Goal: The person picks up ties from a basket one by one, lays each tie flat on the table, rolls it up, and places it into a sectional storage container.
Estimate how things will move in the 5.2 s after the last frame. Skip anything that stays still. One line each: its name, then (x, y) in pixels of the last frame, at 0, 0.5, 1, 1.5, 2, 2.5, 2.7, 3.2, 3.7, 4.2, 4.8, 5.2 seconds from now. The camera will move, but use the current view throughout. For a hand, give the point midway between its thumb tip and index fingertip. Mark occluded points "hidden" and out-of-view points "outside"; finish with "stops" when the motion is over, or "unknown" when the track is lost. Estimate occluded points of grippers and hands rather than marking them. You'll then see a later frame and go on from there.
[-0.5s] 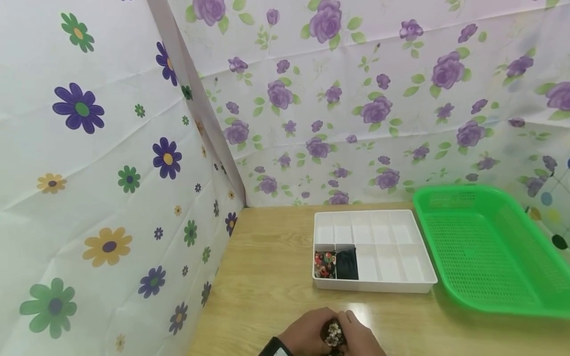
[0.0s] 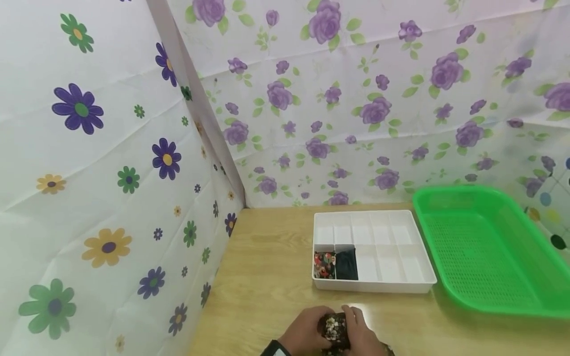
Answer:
dark brown floral tie: (335, 330) (335, 333) (336, 329) (339, 331) (339, 332) (339, 330) (338, 329) (338, 328) (337, 327) (340, 322) (343, 314) (341, 309)
left hand: (332, 327) (332, 329) (334, 325) (335, 326) (334, 327) (333, 326) (335, 326) (335, 323) (335, 322) (335, 316) (337, 310) (339, 299)

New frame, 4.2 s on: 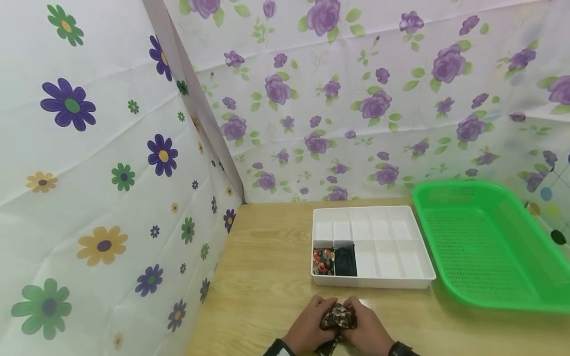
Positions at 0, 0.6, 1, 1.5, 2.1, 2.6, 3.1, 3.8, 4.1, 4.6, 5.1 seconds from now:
dark brown floral tie: (338, 318) (342, 310) (340, 306) (347, 301) (347, 303) (352, 292) (367, 257) stops
left hand: (334, 312) (335, 306) (338, 295) (342, 295) (346, 291) (350, 286) (303, 255) (312, 258) stops
right hand: (336, 316) (339, 310) (337, 305) (341, 292) (350, 287) (345, 283) (361, 249) (358, 246) (357, 245) (359, 248) (358, 243)

